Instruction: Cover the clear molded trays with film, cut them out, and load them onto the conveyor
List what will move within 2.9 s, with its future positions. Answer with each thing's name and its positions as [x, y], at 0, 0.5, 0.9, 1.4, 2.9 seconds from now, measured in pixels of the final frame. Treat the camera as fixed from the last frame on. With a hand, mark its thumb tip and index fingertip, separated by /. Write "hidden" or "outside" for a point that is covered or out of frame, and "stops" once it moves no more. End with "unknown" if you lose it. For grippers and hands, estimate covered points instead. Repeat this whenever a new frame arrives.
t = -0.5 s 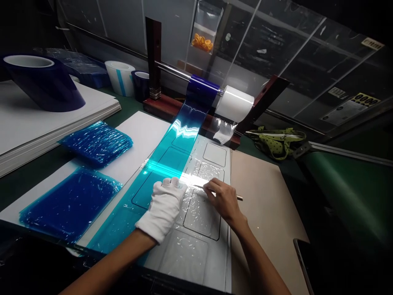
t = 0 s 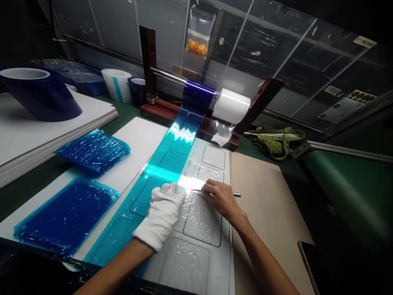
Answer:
metal craft knife: [221, 193] [267, 213] [262, 263] outside [220, 245]
left hand: [174, 184]/[184, 192] [181, 250]/[180, 219] [159, 291]/[172, 278] [159, 267]/[182, 282] [131, 213]/[132, 205]
right hand: [207, 189]/[205, 194] [248, 204]/[246, 212] [256, 261]/[254, 260] outside [217, 247]/[215, 245]

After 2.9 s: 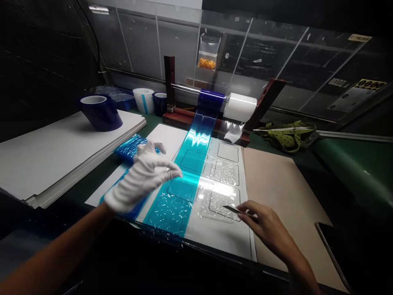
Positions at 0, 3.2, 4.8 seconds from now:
metal craft knife: [241, 213] [231, 201] [211, 169]
left hand: [182, 177]/[179, 175] [171, 148]/[165, 145] [171, 167]/[168, 161]
right hand: [238, 213]/[236, 214] [226, 198]/[224, 200] [198, 165]/[198, 169]

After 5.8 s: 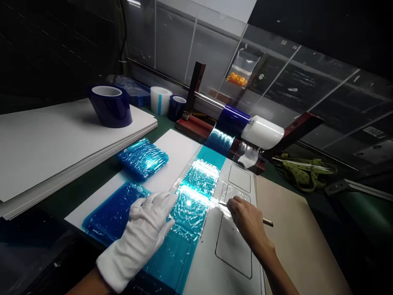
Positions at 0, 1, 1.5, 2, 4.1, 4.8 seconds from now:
metal craft knife: [246, 212] [196, 294] [204, 287] [222, 255] [196, 269] [230, 278]
tray covered in blue film: [171, 258] outside [127, 229] hidden [119, 221] [119, 221]
tray covered in blue film: [189, 213] [189, 213] [189, 213] [189, 213] [163, 255] [196, 254]
left hand: [171, 214]/[176, 193] outside/[163, 270] [111, 231]/[111, 212] unknown
right hand: [235, 205]/[232, 213] outside outside/[185, 274] [223, 258]/[219, 253] [176, 289]/[179, 289] [215, 293]/[204, 293]

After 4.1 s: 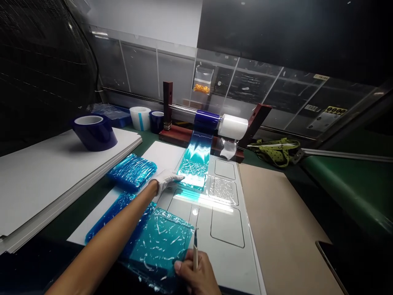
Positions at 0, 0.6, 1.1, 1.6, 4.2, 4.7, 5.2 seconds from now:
metal craft knife: [196, 252] [225, 251] [229, 246] [242, 232] [295, 239] stops
tray covered in blue film: [163, 246] [190, 236] [120, 222] [126, 227] hidden hidden hidden
left hand: [182, 168]/[181, 168] [183, 203]/[183, 201] [110, 210]/[111, 207] [135, 198]/[124, 181] unknown
right hand: [175, 263]/[180, 268] [205, 254]/[201, 263] [225, 244]/[219, 237] [245, 234]/[243, 233] outside outside unknown

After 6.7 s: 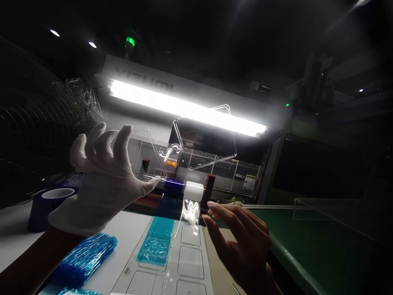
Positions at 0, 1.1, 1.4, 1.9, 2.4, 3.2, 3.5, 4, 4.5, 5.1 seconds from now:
metal craft knife: [235, 289] [235, 289] [235, 289] [235, 289] [235, 289] [235, 289] [235, 289] outside outside outside
clear molded tray: [140, 153] [150, 283] [153, 292] [155, 292] outside outside outside outside outside outside
clear molded tray: [206, 138] [198, 289] [198, 293] outside [212, 273] [228, 252] [220, 254] [221, 257] stops
right hand: [208, 217]/[207, 210] outside/[208, 233] outside/[207, 247] outside/[205, 235] outside/[214, 263] [226, 272]/[232, 235] [225, 270]/[226, 246] outside outside outside

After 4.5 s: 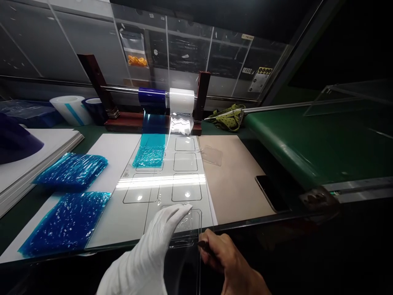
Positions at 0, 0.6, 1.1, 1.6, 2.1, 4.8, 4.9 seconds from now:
metal craft knife: [204, 245] [221, 248] [232, 247] [238, 193] [235, 187] stops
clear molded tray: [186, 246] [205, 247] [215, 243] [191, 226] [168, 228] hidden hidden
clear molded tray: [212, 156] [212, 156] [212, 156] [212, 156] [212, 156] [210, 184] [206, 219]
left hand: [176, 229]/[187, 203] [204, 264]/[207, 205] [214, 280]/[219, 202] [199, 256]/[186, 193] [137, 206]/[196, 210] unknown
right hand: outside/[203, 265] outside/[228, 266] outside/[234, 265] [228, 192]/[232, 193] [179, 246]/[180, 189] [210, 175]/[208, 177] [209, 196]/[204, 200]

